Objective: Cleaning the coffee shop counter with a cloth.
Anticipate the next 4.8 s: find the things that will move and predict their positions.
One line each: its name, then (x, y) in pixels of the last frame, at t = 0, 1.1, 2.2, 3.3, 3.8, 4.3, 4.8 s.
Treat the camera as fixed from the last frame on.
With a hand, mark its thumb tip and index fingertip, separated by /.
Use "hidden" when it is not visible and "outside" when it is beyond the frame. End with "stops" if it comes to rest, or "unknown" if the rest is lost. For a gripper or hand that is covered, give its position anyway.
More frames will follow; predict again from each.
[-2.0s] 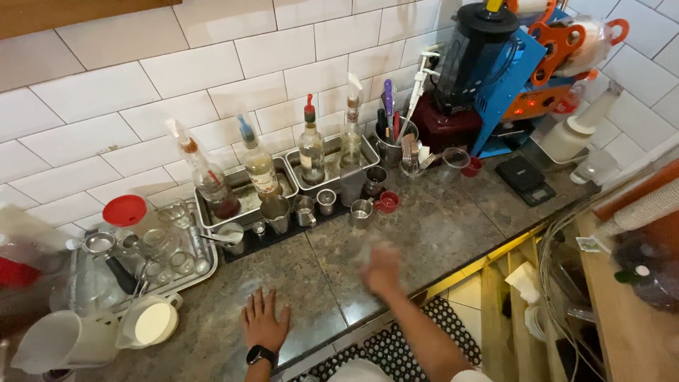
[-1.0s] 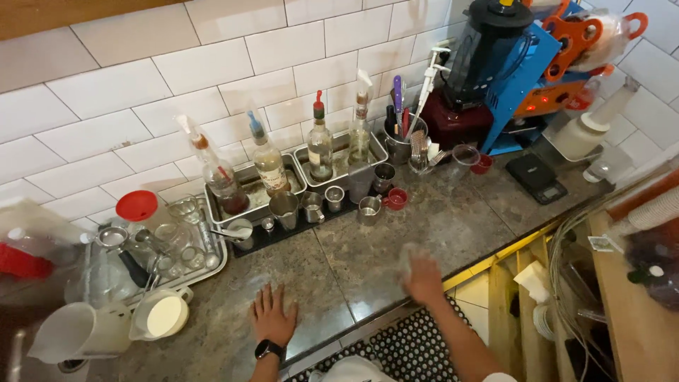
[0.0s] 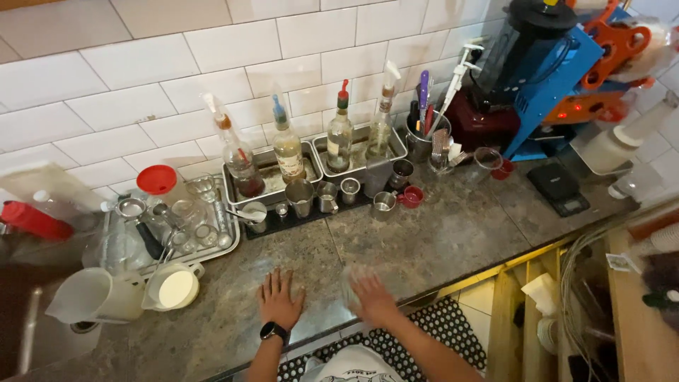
small grey-green cloth: (360, 283) (406, 251) (416, 263) (277, 291) (281, 291) (319, 274) (285, 268)
left hand: (304, 289)/(289, 269) (306, 290)/(290, 270) (305, 287)/(290, 267) (292, 295)/(281, 278) (304, 300)/(287, 280) (338, 287)/(329, 263) (301, 277)/(292, 256)
right hand: (343, 305)/(348, 275) (401, 250)/(406, 239) (401, 273)/(416, 248) (388, 270)/(406, 252) stops

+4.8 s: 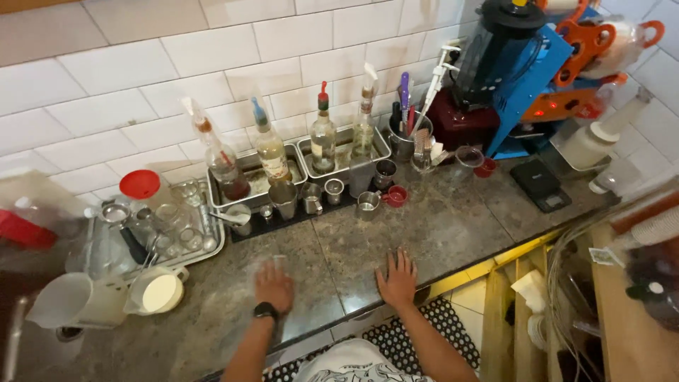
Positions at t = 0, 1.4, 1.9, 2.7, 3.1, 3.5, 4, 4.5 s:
small grey-green cloth: (272, 270) (281, 272) (251, 280) (277, 266) (289, 301) (278, 273) (256, 280) (275, 299)
left hand: (288, 279)/(278, 258) (298, 281)/(290, 259) (270, 284)/(256, 265) (295, 271)/(285, 253) (305, 312)/(298, 287) (298, 278)/(287, 260) (273, 291)/(264, 267) (284, 306)/(284, 285)

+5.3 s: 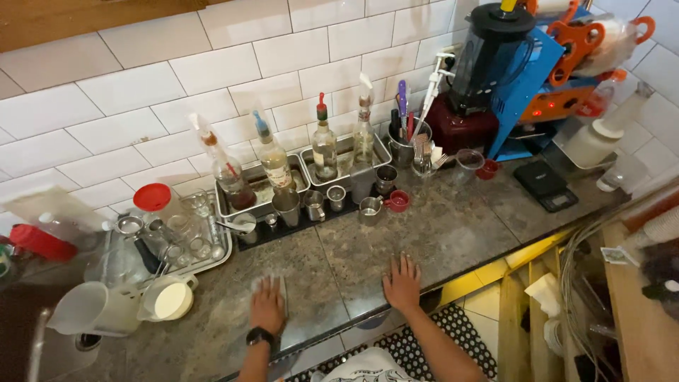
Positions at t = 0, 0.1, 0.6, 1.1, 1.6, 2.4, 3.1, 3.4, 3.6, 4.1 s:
small grey-green cloth: (269, 291) (275, 278) (269, 289) (287, 308) (258, 304) (240, 322) (263, 284) (315, 274) (313, 301) (332, 275)
left hand: (282, 297)/(278, 276) (292, 285)/(283, 265) (281, 295)/(276, 273) (300, 323)/(294, 298) (279, 311)/(266, 290) (258, 330)/(248, 308) (278, 291)/(270, 270) (330, 287)/(327, 262) (335, 304)/(326, 293) (349, 286)/(345, 264)

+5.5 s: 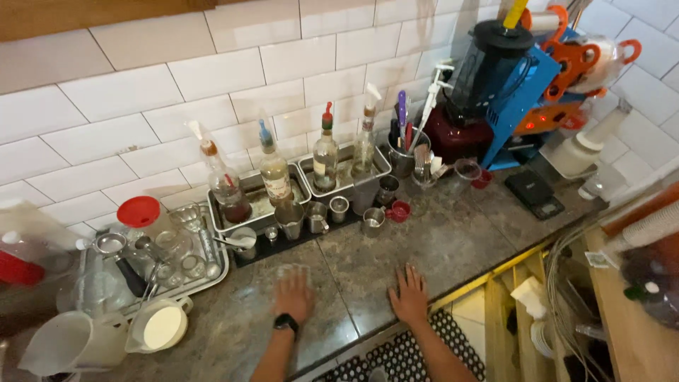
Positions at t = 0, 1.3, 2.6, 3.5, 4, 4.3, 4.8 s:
small grey-green cloth: (293, 279) (277, 289) (363, 287) (373, 282) (393, 270) (340, 319) (343, 282)
left hand: (311, 289)/(302, 266) (295, 292)/(284, 272) (319, 299)/(313, 287) (315, 288)/(314, 281) (306, 284)/(310, 276) (305, 294)/(311, 277) (303, 293)/(307, 283)
right hand: (389, 287)/(399, 266) (389, 289)/(400, 266) (357, 306)/(357, 279) (361, 301)/(369, 278) (380, 284)/(388, 263) (340, 343)/(329, 316) (329, 307)/(333, 281)

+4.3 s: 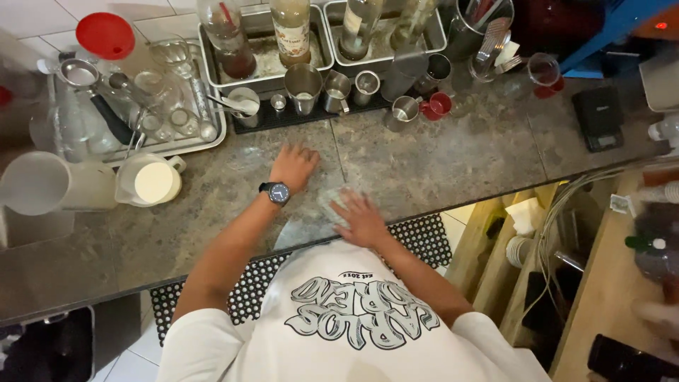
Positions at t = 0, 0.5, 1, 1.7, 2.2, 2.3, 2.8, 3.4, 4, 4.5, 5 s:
small grey-green cloth: (338, 206) (351, 169) (380, 158) (249, 158) (276, 190) (255, 184) (309, 204) (352, 189) (327, 154) (292, 176) (371, 187)
left hand: (306, 172)/(315, 154) (304, 170)/(309, 160) (308, 176)/(304, 165) (271, 174)/(257, 154) (293, 206)/(287, 182) (277, 198)/(264, 172) (326, 227)/(326, 198) (369, 211)/(366, 183) (347, 170)/(337, 143) (311, 190)/(299, 163) (385, 208)/(384, 182)
right hand: (333, 228)/(327, 200) (329, 191)/(340, 165) (356, 167)/(375, 149) (394, 177)/(416, 159) (396, 179)/(416, 162) (396, 179)/(417, 161) (398, 181)/(420, 161) (391, 183)/(416, 162) (398, 181)/(419, 163) stops

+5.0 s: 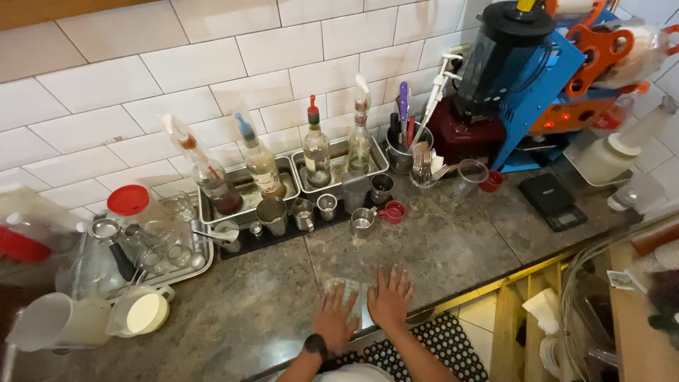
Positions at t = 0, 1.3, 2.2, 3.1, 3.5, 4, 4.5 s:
small grey-green cloth: (342, 297) (414, 266) (359, 289) (449, 257) (367, 297) (378, 276) (446, 257)
left hand: (358, 316)/(353, 290) (306, 299)/(289, 278) stops
right hand: (370, 288)/(382, 267) (397, 279)/(411, 254) (349, 313)/(353, 285) (435, 259)/(450, 243) (360, 314)/(350, 303) (362, 287)/(374, 267) (425, 256)/(443, 241)

